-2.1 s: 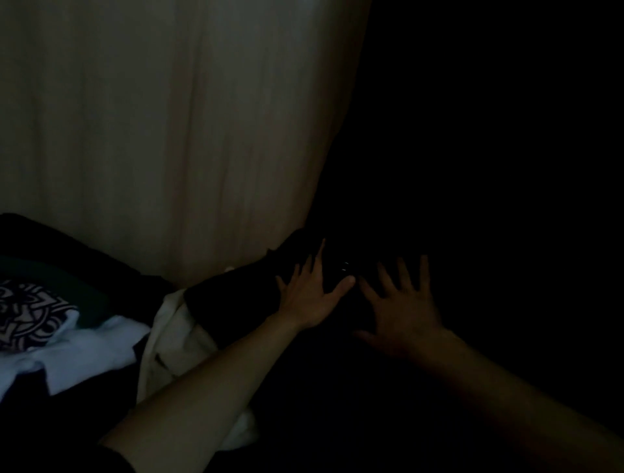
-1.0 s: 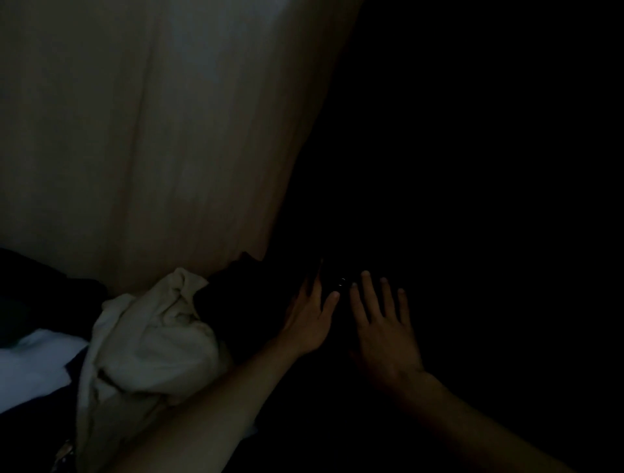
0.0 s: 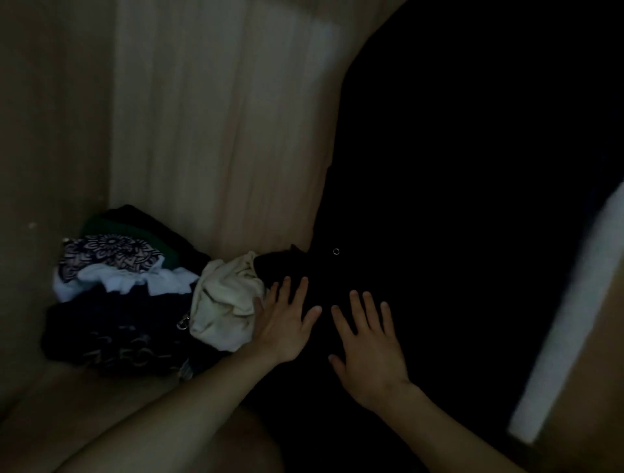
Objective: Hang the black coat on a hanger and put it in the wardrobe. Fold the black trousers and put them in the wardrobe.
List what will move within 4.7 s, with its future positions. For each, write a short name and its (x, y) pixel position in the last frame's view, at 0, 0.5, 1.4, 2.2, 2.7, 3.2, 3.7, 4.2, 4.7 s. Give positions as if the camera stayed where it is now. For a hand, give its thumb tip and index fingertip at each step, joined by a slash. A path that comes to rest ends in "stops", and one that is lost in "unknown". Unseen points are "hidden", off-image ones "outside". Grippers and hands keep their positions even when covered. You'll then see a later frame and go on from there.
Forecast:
left hand: (317, 305)/(304, 276) (310, 373)/(296, 325) unknown
right hand: (328, 352)/(335, 300) (335, 441)/(350, 364) unknown

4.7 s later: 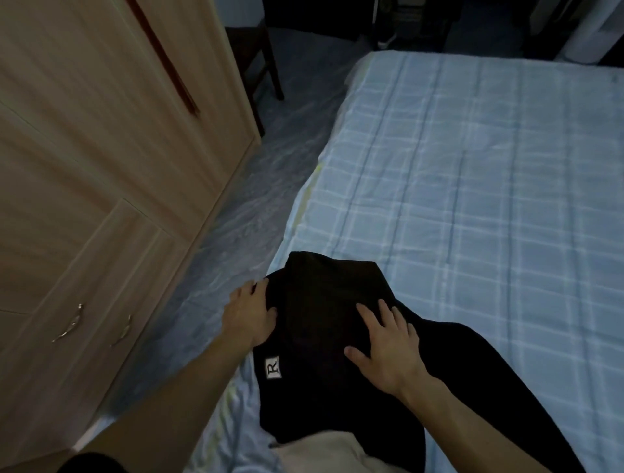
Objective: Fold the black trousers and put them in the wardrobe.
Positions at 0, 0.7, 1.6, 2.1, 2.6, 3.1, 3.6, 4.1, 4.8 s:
black trousers with R patch: (331, 351) (341, 364) hidden hidden hidden hidden hidden hidden hidden
left hand: (275, 308)/(264, 280) (284, 324)/(276, 304) unknown
right hand: (344, 344)/(360, 299) (387, 355)/(383, 348) unknown

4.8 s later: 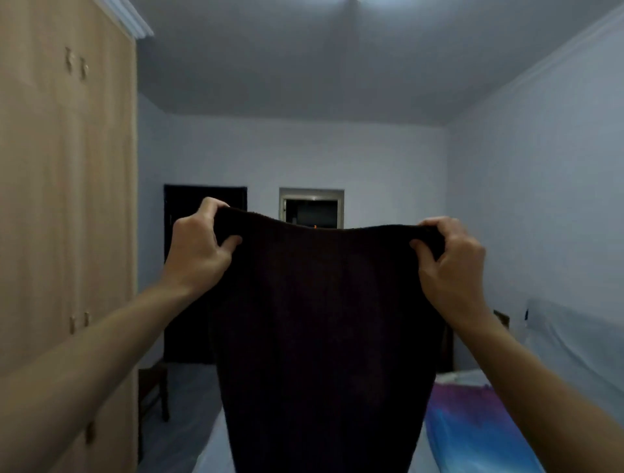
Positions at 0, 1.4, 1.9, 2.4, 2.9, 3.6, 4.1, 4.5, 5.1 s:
black trousers with R patch: (327, 346) (286, 409) outside outside outside outside outside outside (309, 415)
left hand: (239, 237)/(230, 214) (260, 300)/(246, 297) (296, 366)/(282, 364) (295, 400)/(301, 404) (309, 469)/(316, 426) outside/(268, 458) (271, 459)/(253, 452) (278, 462)/(276, 410) (292, 334)/(289, 315)
right hand: (418, 241)/(420, 229) (326, 303)/(331, 299) (315, 342)/(318, 343) (286, 401)/(300, 372) (312, 439)/(305, 402) (334, 457)/(327, 422) (336, 465)/(330, 440) (325, 464)/(329, 432) (344, 325)/(349, 307)

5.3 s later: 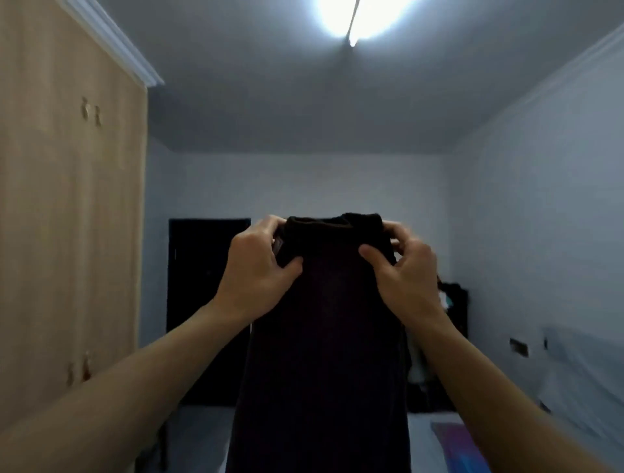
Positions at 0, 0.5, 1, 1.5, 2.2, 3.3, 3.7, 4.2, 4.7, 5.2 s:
black trousers with R patch: (327, 351) (319, 180) (321, 272) (309, 374) (309, 454) (299, 329) (291, 326) (289, 322) (306, 289) (294, 283)
left hand: (306, 259)/(297, 236) (292, 20)/outside (291, 141)/(276, 113) (295, 256)/(282, 238) (298, 378)/(289, 362) (302, 191)/(286, 171) (291, 176)/(273, 160) (280, 179)/(258, 161) (271, 144)/(248, 122) (271, 129)/(253, 120)
right hand: (362, 246)/(368, 227) (373, 10)/outside (348, 133)/(352, 114) (331, 248)/(331, 236) (327, 368)/(327, 358) (350, 194)/(356, 186) (329, 238)/(351, 218) (339, 276)/(338, 254) (358, 209)/(362, 199) (350, 191)/(347, 189)

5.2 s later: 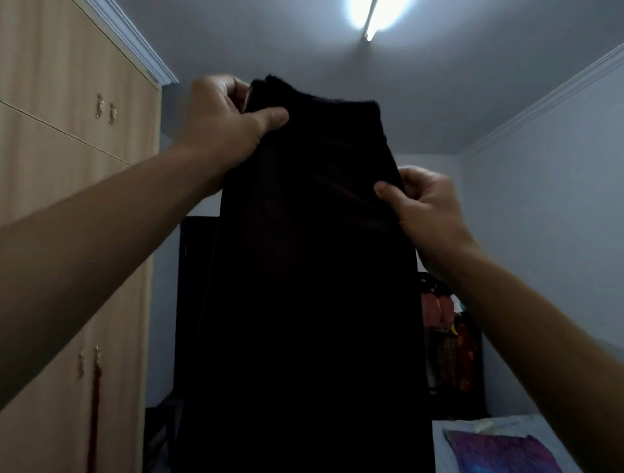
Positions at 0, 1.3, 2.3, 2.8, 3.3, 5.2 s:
black trousers with R patch: (312, 288) outside outside outside outside outside
left hand: (289, 112)/(269, 103) (288, 468)/(286, 453) outside outside outside outside
right hand: (376, 185)/(373, 182) (322, 471)/(321, 453) outside outside outside outside

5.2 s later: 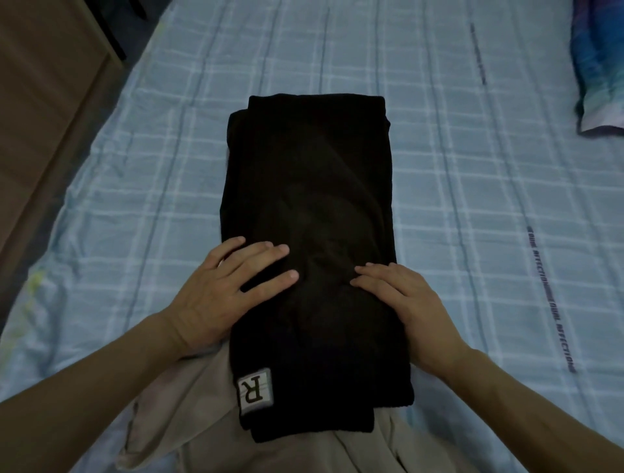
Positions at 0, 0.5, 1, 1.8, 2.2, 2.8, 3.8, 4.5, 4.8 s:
black trousers with R patch: (314, 263) (319, 176) (327, 14) (301, 109) (301, 109) (298, 112) hidden hidden hidden

